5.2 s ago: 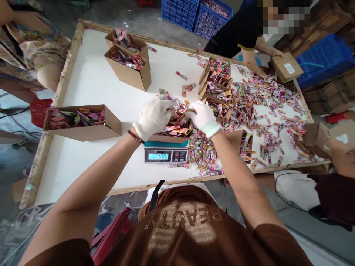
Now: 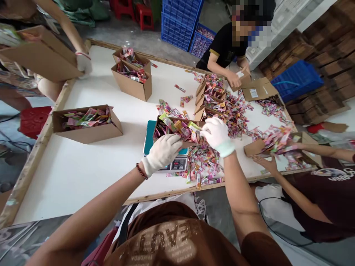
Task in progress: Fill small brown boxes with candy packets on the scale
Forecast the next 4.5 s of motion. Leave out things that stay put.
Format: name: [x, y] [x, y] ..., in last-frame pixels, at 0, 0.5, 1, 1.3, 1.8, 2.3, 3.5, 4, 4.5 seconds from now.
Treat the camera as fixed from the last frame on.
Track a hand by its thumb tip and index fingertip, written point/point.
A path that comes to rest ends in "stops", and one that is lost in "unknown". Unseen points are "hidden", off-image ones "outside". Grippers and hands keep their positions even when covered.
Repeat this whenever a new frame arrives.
brown cardboard box of candy packets: [176, 133] [123, 148] [82, 143] [84, 140] [84, 118] stops
brown cardboard box of candy packets: [211, 115] [204, 119] [200, 121] [175, 134] [175, 132] [175, 132] [172, 136] [131, 138] [80, 141]
brown cardboard box of candy packets: [210, 103] [210, 103] [210, 103] [210, 103] [210, 103] [210, 103] [210, 103] [211, 127] [190, 128]
left hand: [177, 147]/[179, 145] [126, 160]/[131, 159] [88, 151]/[87, 154] [98, 152]/[92, 146] [130, 186]/[129, 180] [134, 185]/[133, 180] [171, 145]/[174, 148] unknown

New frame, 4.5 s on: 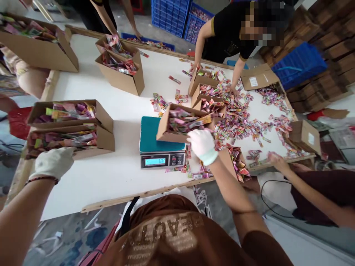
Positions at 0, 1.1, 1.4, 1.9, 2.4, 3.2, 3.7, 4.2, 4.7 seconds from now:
brown cardboard box of candy packets: [185, 124] [168, 138] stops
bunch of pink and orange candy packets: hidden hidden [178, 132] [170, 128] [215, 152] hidden hidden hidden hidden
bunch of pink candy packets: hidden hidden hidden hidden hidden [183, 121] [211, 140] hidden hidden
left hand: [72, 154]/[72, 154] [133, 149]/[131, 145] [152, 134]/[152, 128] unknown

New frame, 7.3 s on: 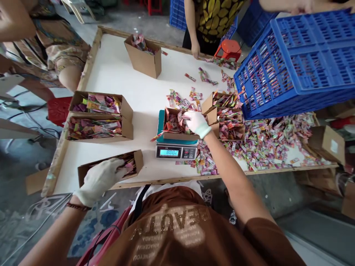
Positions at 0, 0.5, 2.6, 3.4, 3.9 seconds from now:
right hand: [186, 119]/[182, 120] [231, 140]/[231, 130] [214, 161]/[214, 161] [201, 122]/[199, 125] [231, 141]/[230, 134]

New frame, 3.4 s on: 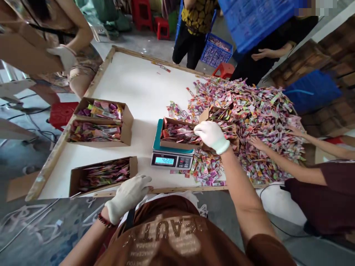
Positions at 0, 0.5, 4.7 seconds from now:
brown cardboard box of candy packets: [100, 133] [100, 133] [109, 97]
right hand: [196, 131]/[194, 134] [223, 151]/[222, 144] [218, 168]/[220, 163]

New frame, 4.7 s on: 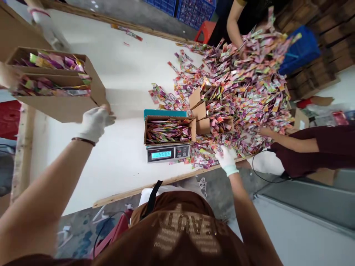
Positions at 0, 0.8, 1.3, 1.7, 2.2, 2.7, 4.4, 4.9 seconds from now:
brown cardboard box of candy packets: [60, 95] [69, 89] stops
brown cardboard box of candy packets: [169, 131] [168, 129] [139, 125] [112, 121] [74, 116] stops
brown cardboard box of candy packets: [215, 124] [215, 124] [217, 120] [218, 116] [176, 127] [181, 132] [178, 129] [83, 152]
brown cardboard box of candy packets: [208, 98] [208, 98] [208, 98] [208, 98] [208, 98] [208, 98] [208, 98] [212, 111]
left hand: [116, 107]/[115, 109] [168, 143]/[169, 143] unknown
right hand: [217, 153]/[218, 147] [217, 134]/[216, 138] unknown

